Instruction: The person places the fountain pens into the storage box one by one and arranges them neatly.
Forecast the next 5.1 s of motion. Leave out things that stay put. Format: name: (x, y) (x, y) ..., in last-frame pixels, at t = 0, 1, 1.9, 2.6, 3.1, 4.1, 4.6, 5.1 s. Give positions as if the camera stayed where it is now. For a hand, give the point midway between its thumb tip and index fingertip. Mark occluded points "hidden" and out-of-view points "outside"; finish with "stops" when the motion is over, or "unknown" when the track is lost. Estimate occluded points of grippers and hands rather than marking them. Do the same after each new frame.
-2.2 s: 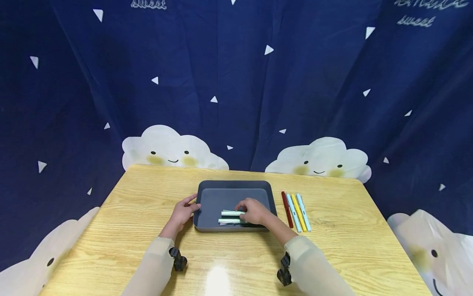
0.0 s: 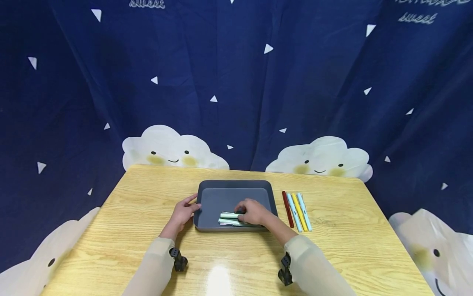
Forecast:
right hand: (239, 214) (252, 202) (276, 192) (293, 191) (304, 194) (307, 204) stops

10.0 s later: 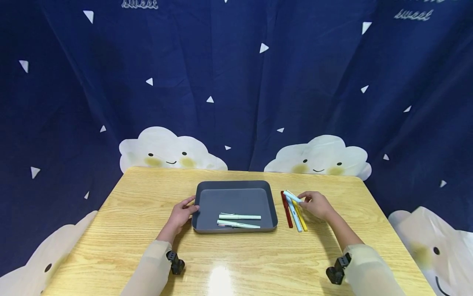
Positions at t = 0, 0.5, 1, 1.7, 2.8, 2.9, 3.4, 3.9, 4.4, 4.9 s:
light blue fountain pen: (299, 201) (296, 200) (292, 199) (285, 197) (275, 197) (274, 197) (268, 198) (263, 198) (257, 200) (251, 203)
right hand: (300, 200) (297, 199) (293, 198) (287, 197) (276, 197) (275, 197) (270, 198) (264, 199) (259, 200) (253, 203)

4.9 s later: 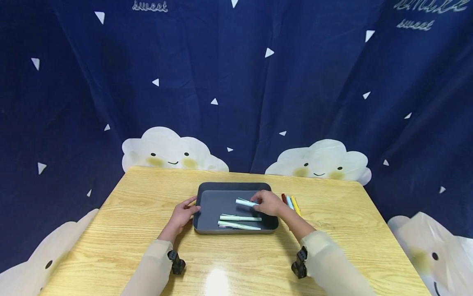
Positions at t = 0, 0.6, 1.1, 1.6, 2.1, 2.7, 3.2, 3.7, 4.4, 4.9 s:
light blue fountain pen: (253, 205) (246, 208) (244, 209) stops
right hand: (254, 205) (248, 207) (244, 209) (244, 210) (244, 211) (242, 210) (242, 212) (241, 212) (242, 212) (243, 208)

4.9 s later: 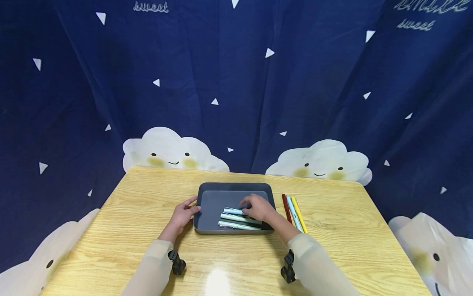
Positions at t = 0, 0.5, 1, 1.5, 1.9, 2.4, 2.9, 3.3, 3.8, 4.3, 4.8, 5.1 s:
right hand: (243, 208) (248, 205) (253, 202) (258, 199) (263, 198) (271, 196) (276, 197) (281, 197) (286, 198) (293, 200) (299, 204) (300, 206)

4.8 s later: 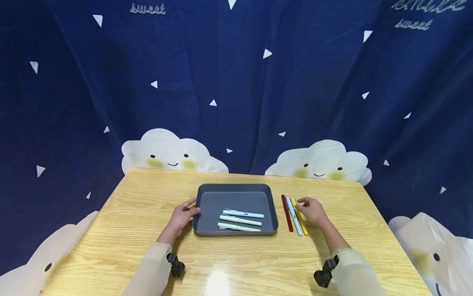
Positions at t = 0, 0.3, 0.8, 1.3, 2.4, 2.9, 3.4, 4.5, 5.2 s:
yellow fountain pen: (299, 215) (299, 215) (302, 217) (301, 215) (304, 209) (303, 208) (301, 208) (295, 205) (291, 205)

